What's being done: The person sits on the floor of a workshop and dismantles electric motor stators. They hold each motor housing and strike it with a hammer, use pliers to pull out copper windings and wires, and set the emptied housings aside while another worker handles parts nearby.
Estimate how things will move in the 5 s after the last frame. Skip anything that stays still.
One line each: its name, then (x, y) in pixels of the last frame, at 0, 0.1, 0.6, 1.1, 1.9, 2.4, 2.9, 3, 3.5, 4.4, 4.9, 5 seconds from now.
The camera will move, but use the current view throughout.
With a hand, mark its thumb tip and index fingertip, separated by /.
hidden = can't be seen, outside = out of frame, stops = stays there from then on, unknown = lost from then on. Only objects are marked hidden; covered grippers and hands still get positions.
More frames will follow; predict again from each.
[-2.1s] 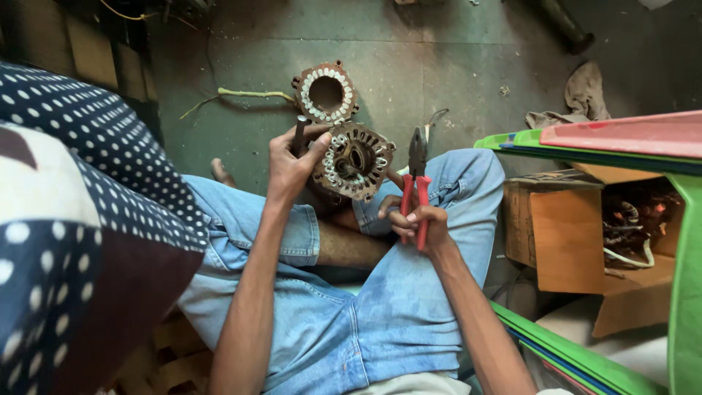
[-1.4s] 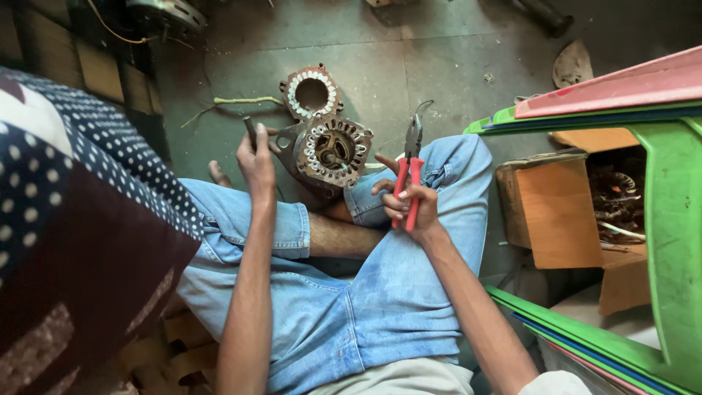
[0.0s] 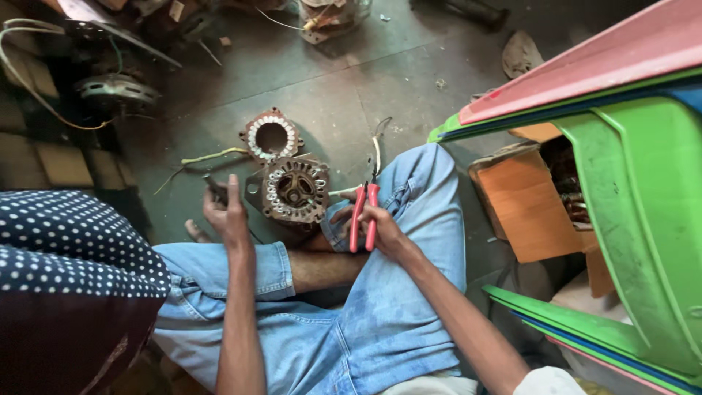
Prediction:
red-handled pliers: (367, 189) (365, 189) (367, 188) (362, 186) (364, 190) (363, 188) (374, 200) (388, 210) (475, 324) (433, 254) (476, 301) (448, 265)
metal screwdriver: (222, 195) (229, 192) (244, 191) (244, 250) (286, 242) (299, 243) (336, 249) (331, 240) (342, 218) (350, 219) (351, 221) (353, 223)
left hand: (233, 176)/(231, 188) (245, 178)/(241, 187) (270, 184)/(261, 193) (241, 252)/(250, 267) (293, 255)/(291, 265) (310, 257)/(301, 263) (353, 222)/(340, 233) (355, 212)/(343, 232) (365, 189)/(353, 219) stops
right hand: (361, 215)/(343, 197) (360, 213)/(337, 201) (360, 220)/(341, 204) (361, 227)/(340, 200) (363, 229)/(342, 203) (363, 227)/(340, 202) (369, 235)/(365, 222) (380, 250)/(375, 226) (415, 284)/(434, 271) (420, 264)/(435, 244) (435, 272)/(451, 271) (441, 271)/(459, 268)

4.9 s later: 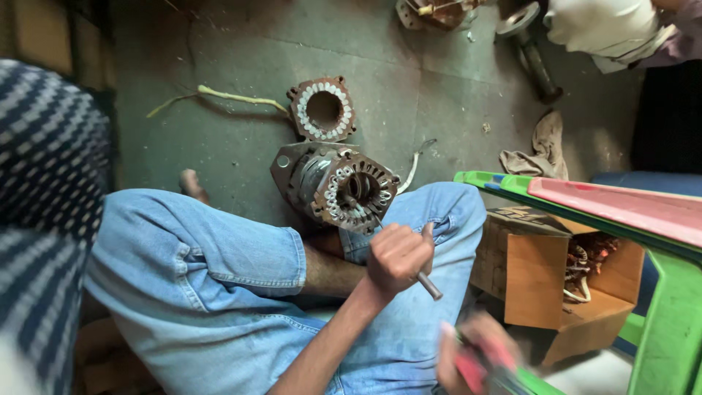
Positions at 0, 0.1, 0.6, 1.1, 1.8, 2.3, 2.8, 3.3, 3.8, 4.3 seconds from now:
red-handled pliers: (485, 365) (459, 319) (487, 371) (483, 351) (479, 321) (529, 369) (449, 286) (529, 373) (507, 319) (434, 244)
metal screwdriver: (406, 260) (407, 263) (413, 264) (415, 260) (412, 241) (413, 240) (411, 235) (411, 236) (407, 241) (371, 236)
left hand: (430, 228)/(414, 257) (433, 229)/(414, 259) (436, 227)/(416, 258) (438, 227)/(420, 254) (441, 223)/(419, 244) (441, 222)/(419, 240) (441, 219)/(420, 238) (441, 217)/(418, 235) (438, 217)/(412, 240) (358, 268)/(373, 227)
right hand: (446, 322)/(468, 330) (448, 321)/(470, 326) (452, 325)/(472, 327) (476, 322)/(502, 329) (454, 315)/(480, 299) (455, 311)/(484, 313) (447, 312)/(466, 304) (461, 299)/(478, 309) (449, 302)/(479, 298) (406, 258)/(426, 245)

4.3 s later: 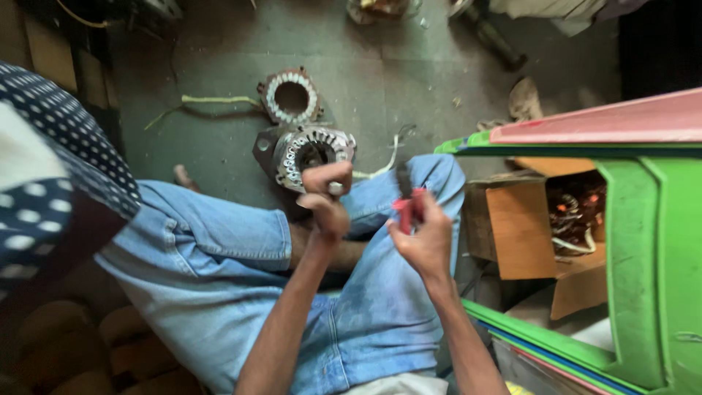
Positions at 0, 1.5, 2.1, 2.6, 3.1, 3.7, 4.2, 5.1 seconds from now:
red-handled pliers: (409, 201) (410, 194) (397, 205) (401, 204) (397, 206) (394, 204) (393, 204) (389, 195)
metal screwdriver: (330, 183) (297, 201) (280, 186) (298, 188) (293, 181) (290, 188) (289, 195) (373, 203)
rusty stator core with partly emptied slots: (315, 157) (315, 157) (322, 182) (322, 154) (321, 153) (314, 151) (314, 152) (311, 145)
left hand: (312, 202)/(339, 184) (352, 195)/(315, 178) (329, 207)/(315, 143) (351, 172)/(287, 130) (337, 180)/(288, 127) (337, 176)/(277, 132) (346, 185)/(270, 132) (406, 209)/(395, 204)
right hand: (384, 219)/(401, 204) (386, 219)/(403, 203) (378, 233)/(391, 220) (380, 230)/(392, 216) (378, 233)/(390, 218) (376, 231)/(387, 214) (376, 230)/(387, 213) (389, 218)/(394, 203)

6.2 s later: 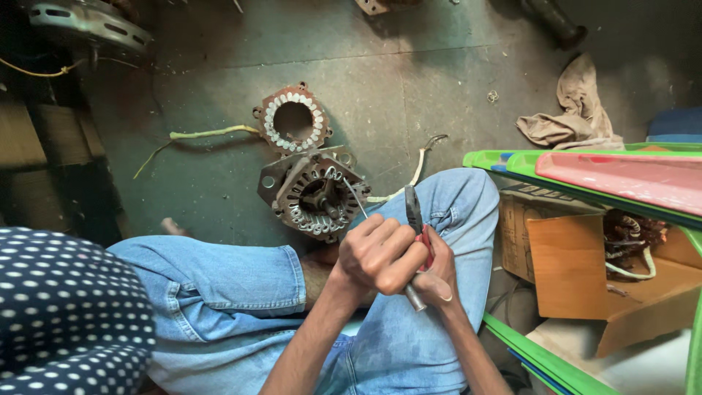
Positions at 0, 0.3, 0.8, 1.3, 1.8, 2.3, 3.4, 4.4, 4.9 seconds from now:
red-handled pliers: (417, 223) (418, 221) (417, 215) (415, 186) (415, 186) (411, 223) (392, 237) (480, 269) (470, 328)
metal screwdriver: (384, 245) (384, 244) (379, 243) (403, 231) (403, 233) (350, 197) (334, 163) (320, 191) (307, 207)
left hand: (426, 252)/(404, 253) (422, 251)/(405, 250) (436, 253)/(402, 245) (485, 243)/(418, 240) (480, 242)/(415, 241) (387, 167)/(366, 184) (372, 142)/(361, 152) (347, 171)/(328, 177) (366, 217)/(298, 159)
right hand: (404, 254)/(412, 238) (404, 252)/(413, 237) (405, 264)/(413, 233) (406, 261)/(412, 248) (403, 260)/(409, 245) (394, 255)/(411, 224) (417, 266)/(436, 244) (440, 288)/(472, 287) (450, 326)/(488, 330)

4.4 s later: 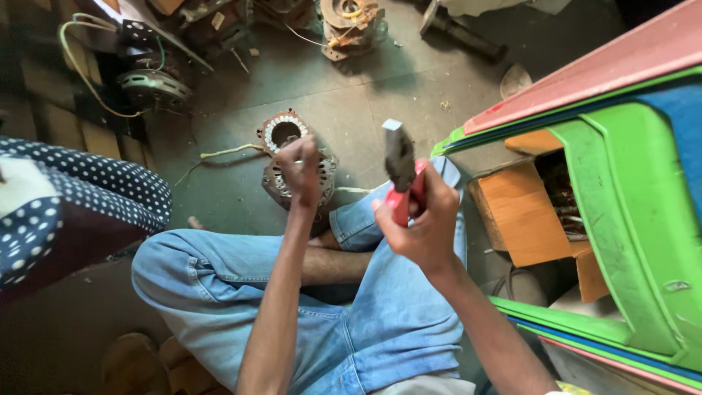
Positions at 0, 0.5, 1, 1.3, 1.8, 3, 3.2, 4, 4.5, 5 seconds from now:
red-handled pliers: (403, 181) (389, 209) (332, 170) (395, 189) (346, 173) (379, 179) (361, 180) (350, 201) (351, 202) (376, 203)
metal screwdriver: (298, 166) (288, 175) hidden hidden hidden (311, 163) (313, 165) (285, 171) (295, 154) (257, 149)
rusty stator core with partly emptied slots: (304, 179) (304, 179) (309, 169) (311, 166) (314, 161) (315, 170) stops
left hand: (312, 143)/(306, 160) (337, 185)/(276, 138) (326, 194)/(275, 153) (331, 195)/(278, 153) (334, 190)/(278, 149) (332, 158)/(320, 146) (329, 159)/(318, 152) (305, 151)/(292, 150) (314, 143)/(301, 141) (264, 115)/(256, 125)
right hand: (378, 202)/(399, 195) (376, 212)/(400, 206) (356, 184)/(356, 162) (377, 190)/(385, 177) (367, 195)/(366, 169) (365, 201)/(380, 191) (365, 197)/(374, 178) (351, 215)/(359, 196) (351, 210)/(358, 192) (363, 225)/(372, 211)

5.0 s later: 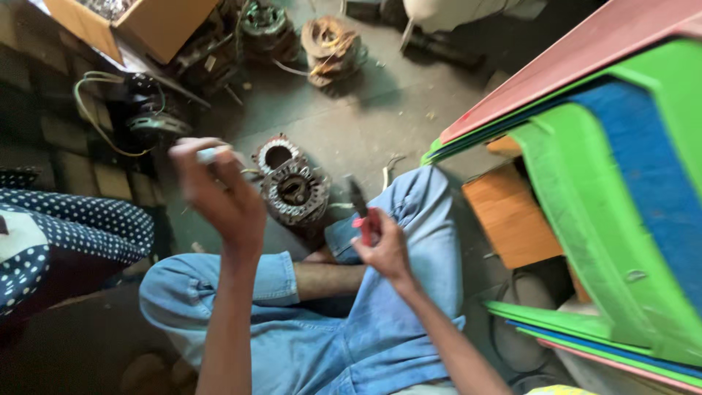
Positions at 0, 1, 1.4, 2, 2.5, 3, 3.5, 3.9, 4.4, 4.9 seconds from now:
red-handled pliers: (364, 216) (362, 227) (371, 223) (371, 225) (371, 216) (369, 215) (372, 216) (388, 204) (401, 164) (374, 165)
metal screwdriver: (230, 176) hidden hidden (260, 156) (241, 161) (239, 163) (250, 162) (282, 165) (304, 159) (299, 148)
left hand: (232, 145)/(229, 154) (295, 216)/(294, 155) (308, 210)/(267, 169) (258, 128)/(272, 156) (235, 144)/(256, 163) (232, 144)/(253, 164) (248, 135)/(263, 159) (294, 131)/(289, 156) (319, 121)/(314, 150) (314, 116)/(306, 135)
right hand: (354, 238)/(361, 223) (356, 247)/(367, 230) (359, 243)/(369, 228) (359, 243)/(374, 217) (360, 240)/(369, 223) (359, 238)/(369, 223) (360, 238)/(370, 224) (366, 229)/(381, 213) (369, 188)/(375, 156) (375, 189)/(388, 159)

